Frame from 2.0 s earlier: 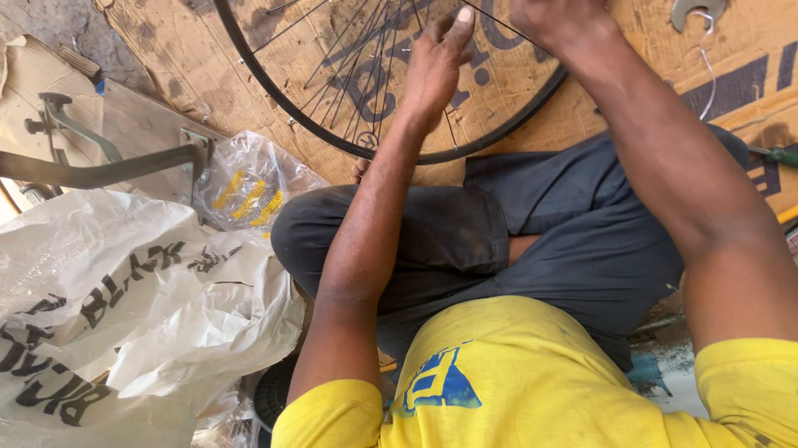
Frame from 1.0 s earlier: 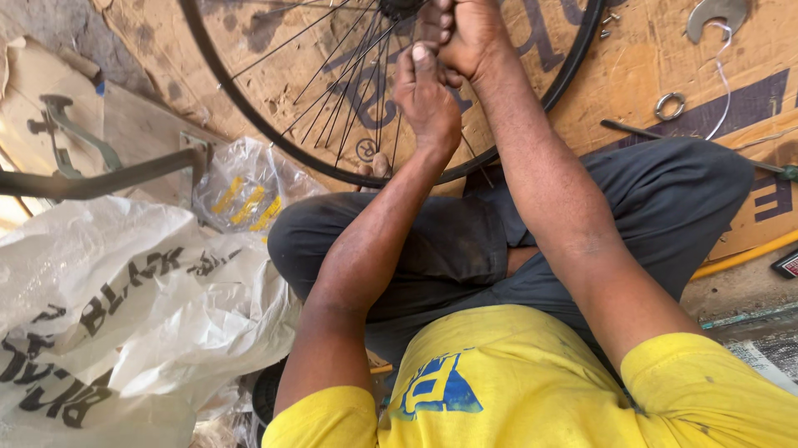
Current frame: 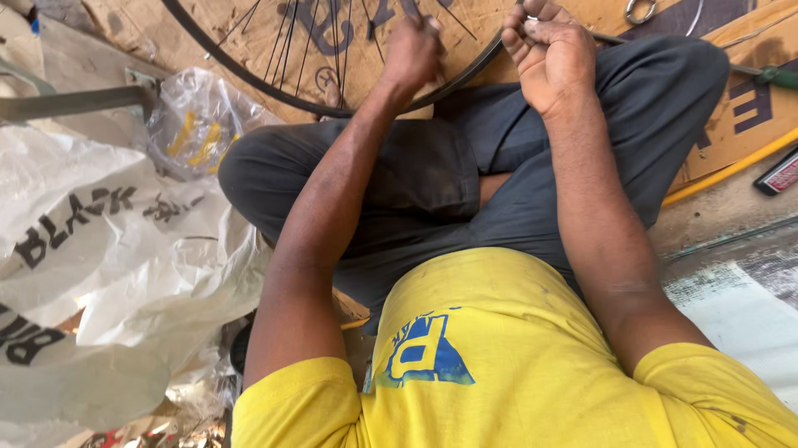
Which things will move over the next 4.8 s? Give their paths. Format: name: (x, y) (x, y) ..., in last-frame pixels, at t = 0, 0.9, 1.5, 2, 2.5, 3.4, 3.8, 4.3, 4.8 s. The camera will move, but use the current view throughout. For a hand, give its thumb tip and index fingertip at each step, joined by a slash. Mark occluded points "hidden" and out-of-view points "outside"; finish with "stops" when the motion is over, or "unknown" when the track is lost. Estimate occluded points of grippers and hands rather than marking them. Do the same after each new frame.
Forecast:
black spoked bicycle wheel: (343, 25) (370, 20) (360, 28) (364, 26) (366, 7) (372, 10) (370, 19) (372, 16) (377, 9)
small silver spoke nipple: (531, 19) (520, 57) (513, 82) hidden hidden hidden hidden hidden hidden
left hand: (433, 21)/(437, 40) (486, 35)/(476, 41) (480, 27)/(472, 31) (483, 24)/(476, 38) (486, 44)/(465, 59) (489, 48)/(467, 61) (474, 14)/(471, 33) (489, 46)/(470, 53) (475, 61)/(465, 65)
right hand: (532, 18)/(529, 5) (536, 57)/(538, 49) (486, 67)/(497, 72) (481, 65)/(509, 60) (478, 69)/(493, 63) (484, 68)/(494, 61) (489, 67)/(499, 66) (482, 70)/(495, 65) (534, 36)/(535, 35)

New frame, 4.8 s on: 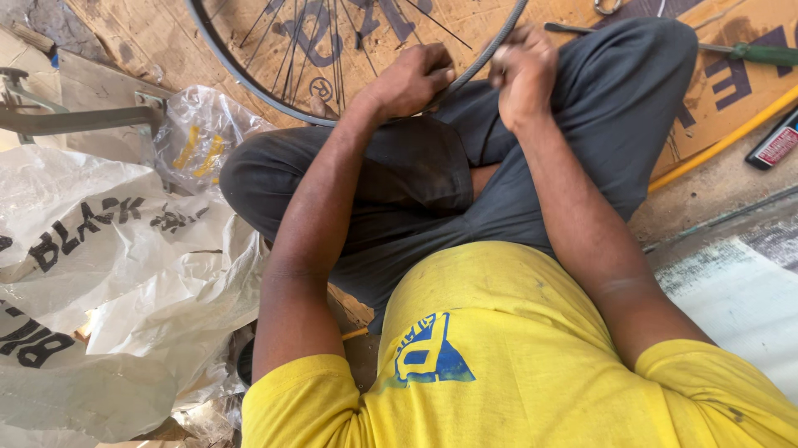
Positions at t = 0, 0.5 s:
black spoked bicycle wheel: (355, 27) (366, 40)
left hand: (451, 70)/(444, 75) (453, 51)/(416, 32)
right hand: (505, 43)/(506, 42) (513, 23)/(513, 35)

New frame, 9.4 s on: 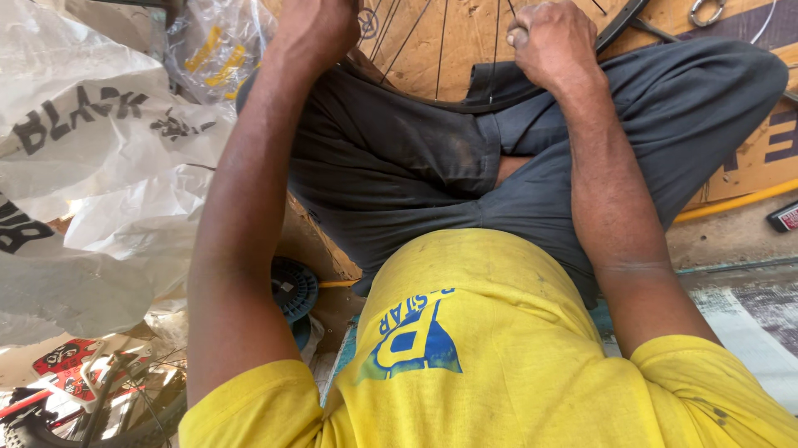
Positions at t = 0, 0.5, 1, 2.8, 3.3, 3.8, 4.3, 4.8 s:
black spoked bicycle wheel: (455, 25) (463, 25) (452, 27) (446, 17) outside outside outside outside
small silver spoke nipple: hidden hidden hidden hidden hidden hidden (665, 36) (627, 45)

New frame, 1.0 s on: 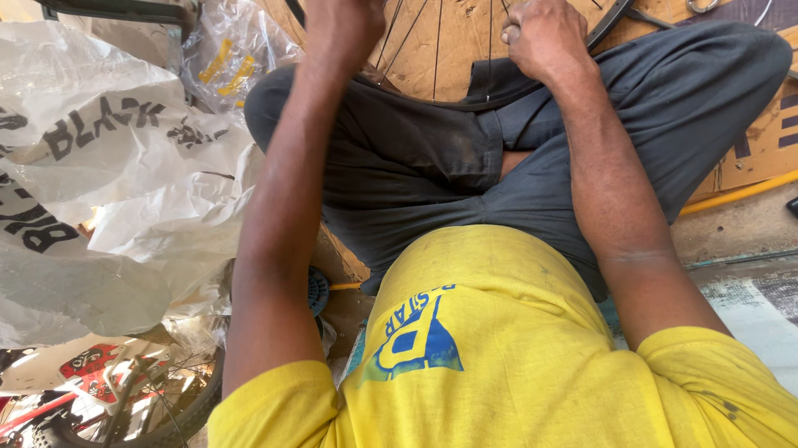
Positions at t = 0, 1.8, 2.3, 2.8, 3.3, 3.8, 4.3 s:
black spoked bicycle wheel: (449, 25) (443, 15) outside outside outside outside outside
small silver spoke nipple: hidden hidden hidden hidden (658, 23) (620, 32) (583, 42)
left hand: outside/(373, 3) (557, 30)/(546, 42) (573, 25)/(560, 29) (559, 9)/(550, 7) outside/(553, 8) outside/(554, 5) outside/(555, 9)

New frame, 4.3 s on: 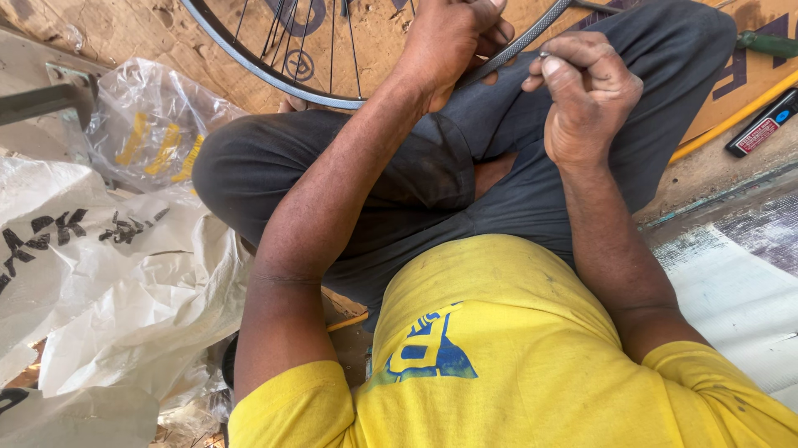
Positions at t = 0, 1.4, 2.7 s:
black spoked bicycle wheel: (368, 25) (363, 34) outside
left hand: (495, 0)/(503, 20) (494, 8)/(503, 25) (517, 27)/(503, 37)
right hand: (552, 58)/(552, 52) (508, 58)/(536, 38) (505, 64)/(540, 39)

